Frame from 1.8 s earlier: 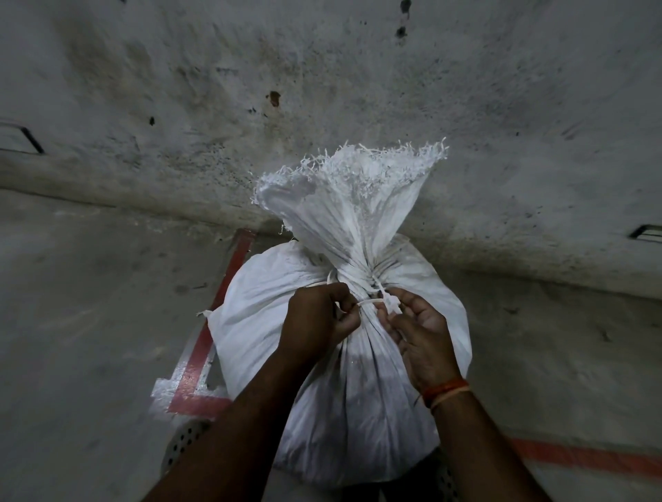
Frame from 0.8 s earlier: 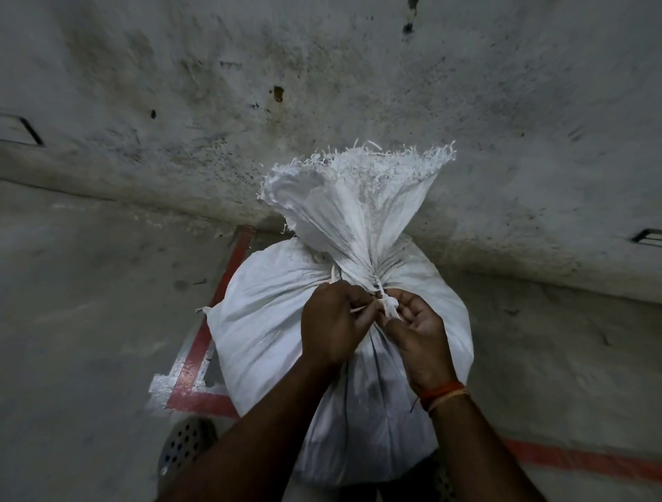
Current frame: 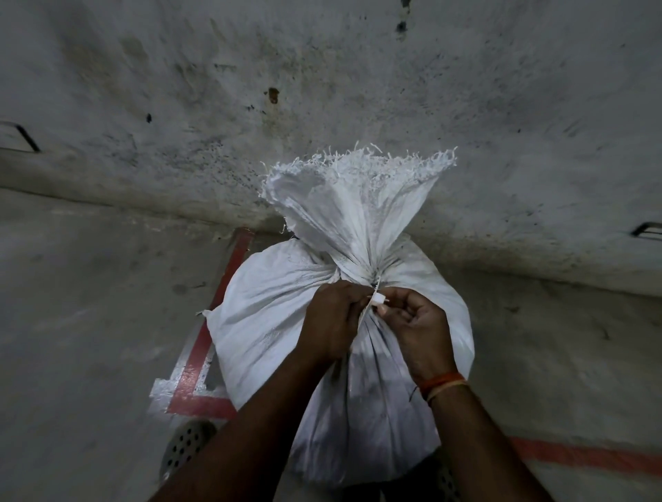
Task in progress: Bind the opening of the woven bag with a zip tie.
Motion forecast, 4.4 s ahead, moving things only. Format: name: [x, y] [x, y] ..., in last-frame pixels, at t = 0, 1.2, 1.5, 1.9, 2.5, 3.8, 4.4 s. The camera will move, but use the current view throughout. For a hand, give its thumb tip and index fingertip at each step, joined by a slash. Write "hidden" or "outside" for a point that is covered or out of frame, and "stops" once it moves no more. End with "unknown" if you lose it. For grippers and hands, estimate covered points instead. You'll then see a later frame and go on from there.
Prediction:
white zip tie: [376, 298] [356, 297] [357, 293] [356, 291] [366, 289] [359, 287] [358, 287]
left hand: [365, 298]/[375, 291] [357, 299]/[344, 309] [355, 295]/[346, 296] [354, 294]/[351, 286] [367, 293]/[363, 284] [356, 295]/[356, 283] [357, 287]/[354, 284]
right hand: [380, 308]/[380, 293] [394, 312]/[386, 314] [421, 323]/[411, 328] [394, 338]/[365, 322] [385, 304]/[391, 313] [363, 296]/[370, 297] [369, 297]/[365, 294]

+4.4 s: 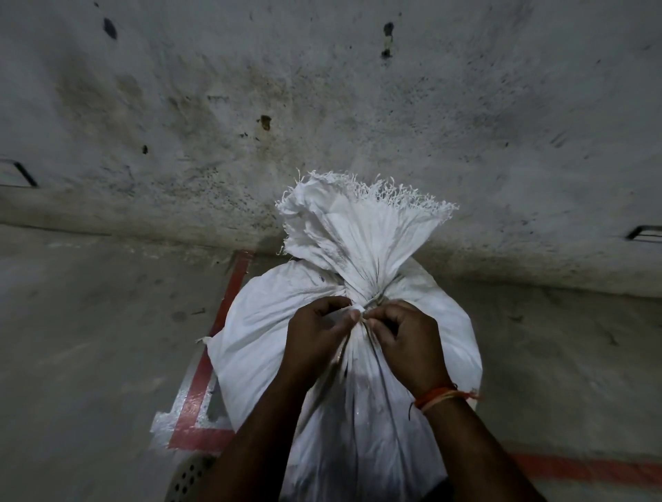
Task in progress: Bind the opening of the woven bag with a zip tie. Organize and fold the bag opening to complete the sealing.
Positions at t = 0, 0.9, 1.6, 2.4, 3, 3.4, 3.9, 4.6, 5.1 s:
white woven bag: [352, 356] [348, 353] [348, 356] [351, 357] [359, 339] [376, 308] [395, 304] [393, 322] [388, 337]
white zip tie: [358, 311] [352, 320] [353, 322] [355, 318] [377, 320] stops
left hand: [357, 311]/[354, 308] [350, 311]/[350, 318] [343, 311]/[342, 312] [333, 287]/[320, 281] [372, 230]/[355, 231] [416, 179]/[358, 133] [437, 159]/[405, 126] [486, 88]/[437, 123] [431, 208]/[383, 61]
right hand: [370, 320]/[365, 317] [363, 317]/[365, 321] [361, 326]/[361, 320] [360, 319]/[360, 325] [406, 228]/[400, 232] [399, 158]/[391, 135] [412, 151]/[384, 132] [464, 192]/[429, 114] [441, 147]/[439, 127]

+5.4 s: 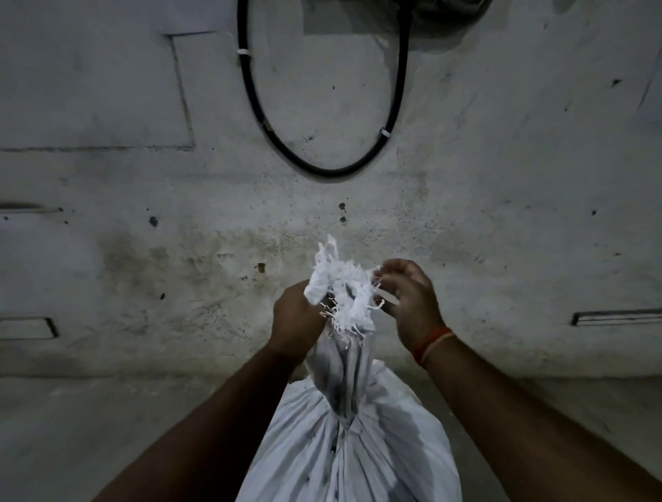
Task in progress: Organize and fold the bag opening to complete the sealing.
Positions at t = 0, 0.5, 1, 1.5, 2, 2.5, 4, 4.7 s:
white woven bag: [346, 422] [347, 424] [344, 421] [344, 425] [352, 431] [350, 432] [345, 452] [345, 462]
left hand: [338, 288]/[331, 297] [340, 279]/[340, 280] [276, 272]/[298, 274] [293, 254]/[291, 270] [343, 321]/[344, 315] [341, 324]/[349, 335] [348, 373]/[341, 342] [344, 378]/[321, 337]
right hand: [380, 278]/[381, 266] [397, 289]/[389, 296] [405, 278]/[378, 277] [370, 324]/[361, 317] [357, 323]/[344, 318] [369, 317]/[359, 304] [355, 325]/[358, 352] [372, 359]/[362, 362]

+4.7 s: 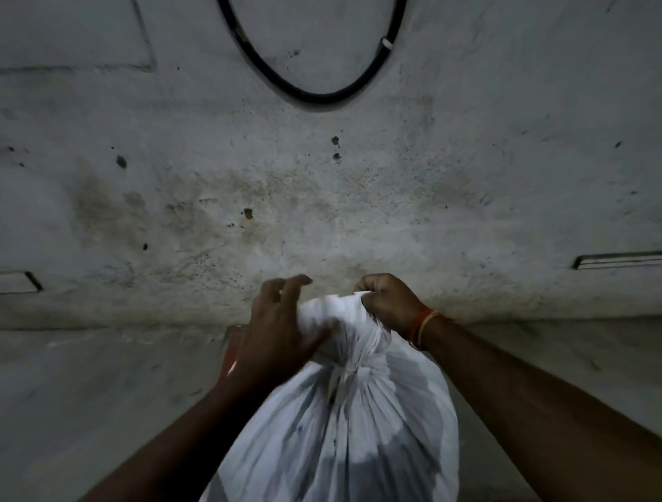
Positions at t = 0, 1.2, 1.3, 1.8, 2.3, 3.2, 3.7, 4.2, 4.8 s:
white woven bag: [339, 409] [339, 413] [340, 413] [340, 416] [336, 416] [339, 385] [411, 214] outside outside
white zip tie: [357, 371] [357, 371] [357, 371] [357, 371] [357, 371] [353, 337] outside hidden hidden
left hand: [337, 324]/[311, 281] [338, 341]/[320, 340] [339, 337]/[321, 339] [323, 385]/[311, 369] [321, 375]/[308, 380] [313, 373]/[315, 338] [364, 176]/[382, 160] outside outside
right hand: [368, 304]/[357, 306] [362, 327]/[354, 348] [364, 324]/[354, 339] [361, 393]/[365, 378] [368, 378]/[369, 351] [374, 360]/[357, 326] [490, 169]/[460, 140] outside outside

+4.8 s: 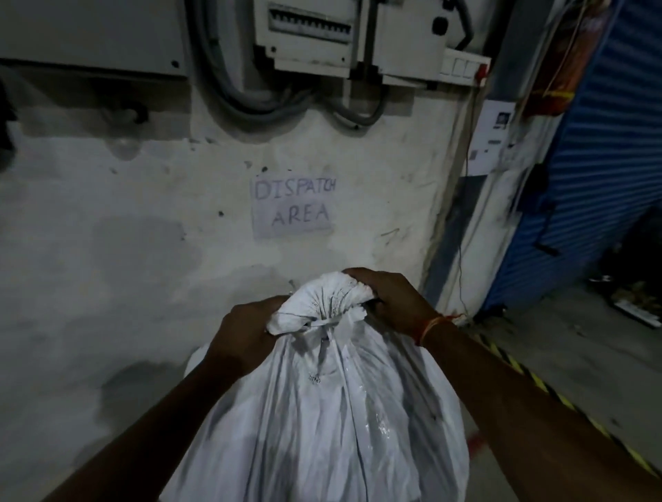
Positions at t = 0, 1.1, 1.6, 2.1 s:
white woven bag: [326, 398] [405, 300] [361, 326] [342, 409]
white zip tie: [339, 319] [402, 252] [373, 315] [349, 395]
left hand: [288, 325]/[296, 303] [374, 259]/[364, 245] [340, 320]/[342, 303] [317, 405]/[316, 390]
right hand: [369, 302]/[346, 274] [407, 245]/[390, 230] [380, 308]/[363, 288] [354, 382]/[345, 364]

